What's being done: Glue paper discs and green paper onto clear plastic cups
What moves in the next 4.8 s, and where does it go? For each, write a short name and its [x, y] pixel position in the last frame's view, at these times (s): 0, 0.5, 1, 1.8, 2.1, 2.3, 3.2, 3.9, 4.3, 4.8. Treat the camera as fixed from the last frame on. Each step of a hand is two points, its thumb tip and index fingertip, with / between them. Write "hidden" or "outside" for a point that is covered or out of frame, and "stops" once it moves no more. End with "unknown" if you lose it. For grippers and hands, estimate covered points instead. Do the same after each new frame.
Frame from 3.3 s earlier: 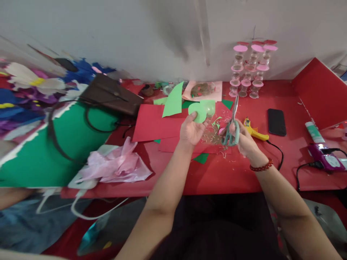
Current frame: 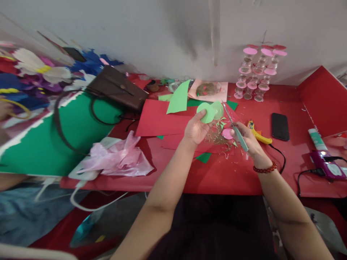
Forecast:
clear plastic cup hourglass with green paper discs: [210, 112] [213, 112] [212, 112] [211, 113] [214, 115] [213, 115] [210, 115] [211, 120] stops
scissors with gray-green handles: [235, 130] [236, 130] [236, 130] [237, 129] [238, 128] [238, 128] [241, 126] [236, 126] stops
left hand: [206, 108]/[207, 108] [208, 109]/[210, 108] [206, 109]/[210, 108] [205, 109]/[209, 106] [210, 112]/[214, 110] [210, 112]/[213, 110] [208, 112]/[208, 104] [209, 120]/[213, 108] [208, 118]/[213, 109] [206, 118]/[213, 108]

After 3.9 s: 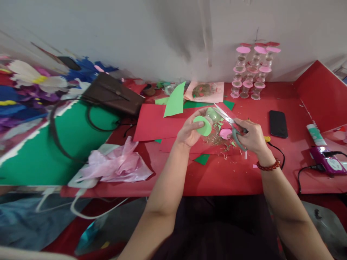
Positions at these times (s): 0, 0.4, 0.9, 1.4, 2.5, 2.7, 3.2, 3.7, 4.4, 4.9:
clear plastic cup hourglass with green paper discs: [207, 121] [207, 121] [208, 120] [207, 121] [206, 117] [207, 117] [205, 116] [188, 111] [203, 109] [211, 112]
scissors with gray-green handles: [233, 126] [233, 125] [234, 126] [233, 126] [230, 126] [230, 125] [239, 122] [225, 130] [215, 136] [216, 145]
left hand: [205, 121]/[208, 109] [204, 119]/[209, 110] [201, 120]/[208, 108] [204, 121]/[208, 110] [198, 114]/[205, 113] [200, 114]/[206, 111] [195, 109]/[206, 114] [179, 107]/[185, 109] [201, 112]/[198, 106] [206, 110]/[211, 109]
right hand: [230, 131]/[230, 121] [228, 132]/[230, 121] [229, 132]/[229, 123] [232, 132]/[230, 123] [230, 131]/[229, 121] [230, 131]/[228, 123] [233, 124]/[237, 123] [227, 135]/[226, 129] [220, 144]/[217, 141] [227, 121]/[224, 118]

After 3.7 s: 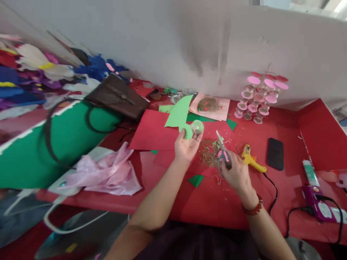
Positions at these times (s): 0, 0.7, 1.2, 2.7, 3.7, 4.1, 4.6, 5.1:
clear plastic cup hourglass with green paper discs: [191, 130] [207, 133] [213, 136] [216, 148] [211, 164] [214, 157] stops
scissors with gray-green handles: [223, 152] [213, 155] [212, 165] stops
left hand: [183, 127]/[188, 128] [204, 138]/[202, 129] [209, 133]/[214, 133] [220, 145]/[220, 145] [210, 160]/[216, 158] [209, 151]/[217, 154] [211, 167]/[211, 160] [214, 170]/[213, 161]
right hand: [225, 160]/[224, 153] [217, 167]/[213, 163] [227, 147]/[225, 142] [216, 155]/[216, 138] [205, 173]/[219, 150] [208, 165]/[220, 149] [208, 165]/[216, 154] [207, 166]/[213, 155]

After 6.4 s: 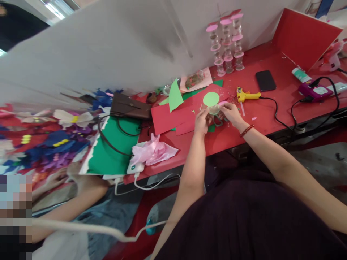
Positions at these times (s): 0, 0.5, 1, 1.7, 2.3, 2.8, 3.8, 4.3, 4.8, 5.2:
clear plastic cup hourglass with green paper discs: [213, 104] [212, 103] [212, 104] [209, 105] [213, 102] [214, 103] [215, 105] [208, 99] [211, 100] [211, 100]
left hand: [209, 105]/[210, 112] [210, 104]/[212, 113] [208, 108]/[212, 112] [211, 105]/[213, 111] [211, 108]/[213, 112] [214, 107]/[214, 113] [212, 108]/[207, 101] [205, 106]/[204, 106] [208, 108]/[210, 104] [210, 108]/[211, 104]
right hand: [217, 107]/[219, 110] [217, 106]/[220, 110] [215, 105]/[219, 112] [213, 103]/[218, 112] [215, 103]/[222, 112] [218, 100]/[222, 110] [224, 100]/[224, 106] [225, 100]/[225, 92] [211, 114]/[212, 100] [212, 113]/[212, 102]

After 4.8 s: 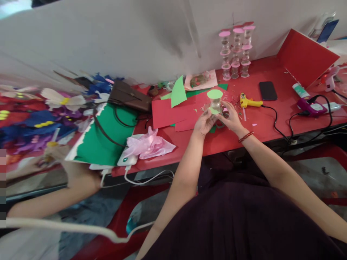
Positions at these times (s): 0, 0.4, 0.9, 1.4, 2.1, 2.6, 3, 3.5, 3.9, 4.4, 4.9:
left hand: [212, 109]/[214, 106] [213, 110]/[215, 106] [209, 106]/[214, 106] [205, 97]/[214, 103] [213, 98]/[214, 103] [212, 97]/[216, 103] [206, 95]/[218, 101] [216, 108]/[218, 108] [217, 110]/[218, 106] [220, 113]/[217, 105] [221, 112]/[216, 105]

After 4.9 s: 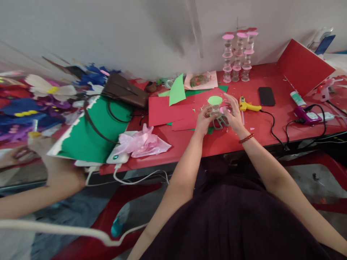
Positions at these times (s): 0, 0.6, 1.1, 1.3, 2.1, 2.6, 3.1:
left hand: [220, 114]/[215, 106] [214, 109]/[215, 103] [208, 104]/[217, 103] [205, 101]/[218, 104] [200, 101]/[216, 102] [221, 114]/[215, 102] [221, 110]/[217, 104]
right hand: [221, 106]/[222, 93] [211, 118]/[211, 89] [212, 116]/[210, 97] [213, 117]/[211, 97] [212, 108]/[215, 93] [220, 96]/[218, 106] [228, 95]/[224, 105]

